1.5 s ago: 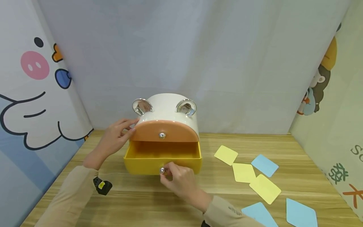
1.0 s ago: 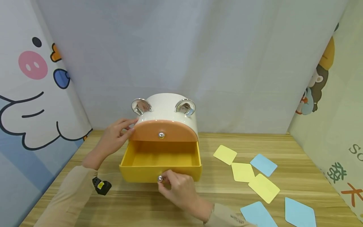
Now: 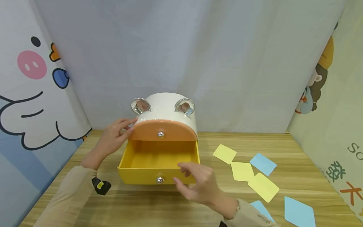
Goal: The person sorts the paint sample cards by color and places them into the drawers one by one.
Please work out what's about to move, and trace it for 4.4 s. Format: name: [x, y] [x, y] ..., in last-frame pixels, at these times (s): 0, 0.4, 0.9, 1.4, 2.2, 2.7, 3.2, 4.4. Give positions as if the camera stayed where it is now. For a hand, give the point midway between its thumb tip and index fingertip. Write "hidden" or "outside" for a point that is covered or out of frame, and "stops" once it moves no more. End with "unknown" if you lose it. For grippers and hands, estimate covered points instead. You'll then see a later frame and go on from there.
yellow paint sample card: [243, 172] [243, 172] [243, 172] [242, 171] [243, 172] [243, 171] [241, 158] [196, 147]
right hand: [176, 168] [217, 150] [236, 165] [235, 168] [235, 163] [237, 159] [236, 146] [194, 134]

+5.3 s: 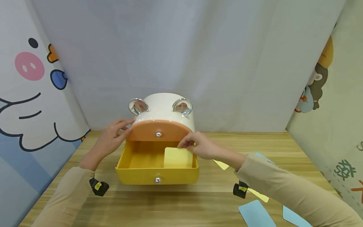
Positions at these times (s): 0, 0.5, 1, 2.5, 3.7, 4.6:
yellow paint sample card: [259, 195] [259, 195] [259, 195] [255, 186] [226, 152] [164, 146]
right hand: [181, 146] [188, 139] [221, 145] [252, 178] [227, 139] [172, 134]

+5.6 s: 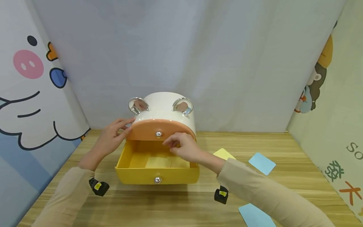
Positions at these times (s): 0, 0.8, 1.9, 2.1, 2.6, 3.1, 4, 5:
yellow paint sample card: [224, 154] [224, 154] [221, 157] [221, 156] [222, 158] [227, 150] [219, 115] [158, 131]
right hand: [167, 145] [213, 134] [218, 156] [218, 156] [223, 152] [229, 143] [222, 110] [165, 120]

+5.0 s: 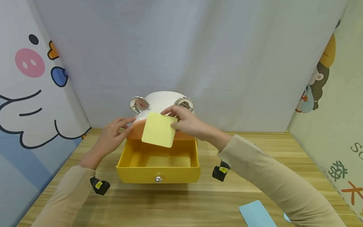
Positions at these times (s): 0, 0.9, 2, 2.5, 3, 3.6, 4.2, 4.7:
yellow drawer: [158, 172] [158, 172] [158, 172] [158, 172] [158, 172] [160, 162] [162, 148] [162, 148]
yellow paint sample card: [159, 130] [144, 159] [144, 159] [144, 159] [144, 159] [144, 159] hidden hidden
right hand: [166, 120] [148, 146] [158, 171] [157, 179] [157, 177] [159, 165] [161, 149] [163, 153]

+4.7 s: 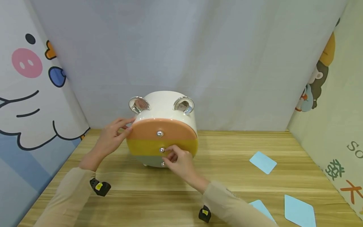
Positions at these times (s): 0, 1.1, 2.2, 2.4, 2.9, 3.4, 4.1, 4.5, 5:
gray-green drawer: [162, 162] [163, 161] [163, 161] [164, 162] [162, 169] [162, 174] [161, 177] [161, 180] [161, 181]
right hand: [163, 153] [163, 161] [163, 160] [163, 162] [162, 169] [161, 177] [160, 179] [160, 183] [162, 189]

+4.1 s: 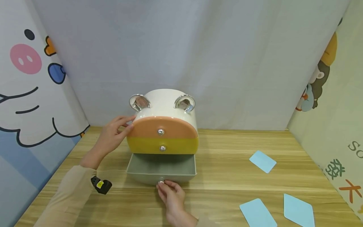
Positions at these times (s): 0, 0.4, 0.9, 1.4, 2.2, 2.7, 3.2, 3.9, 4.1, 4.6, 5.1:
light blue paint sample card: [258, 214] [258, 214] [258, 214] [258, 214] [256, 213] [255, 211] [254, 212] [253, 211] [252, 210] [250, 209] [248, 208]
right hand: [160, 178] [160, 181] [162, 187] [208, 185] [248, 200] [247, 201] stops

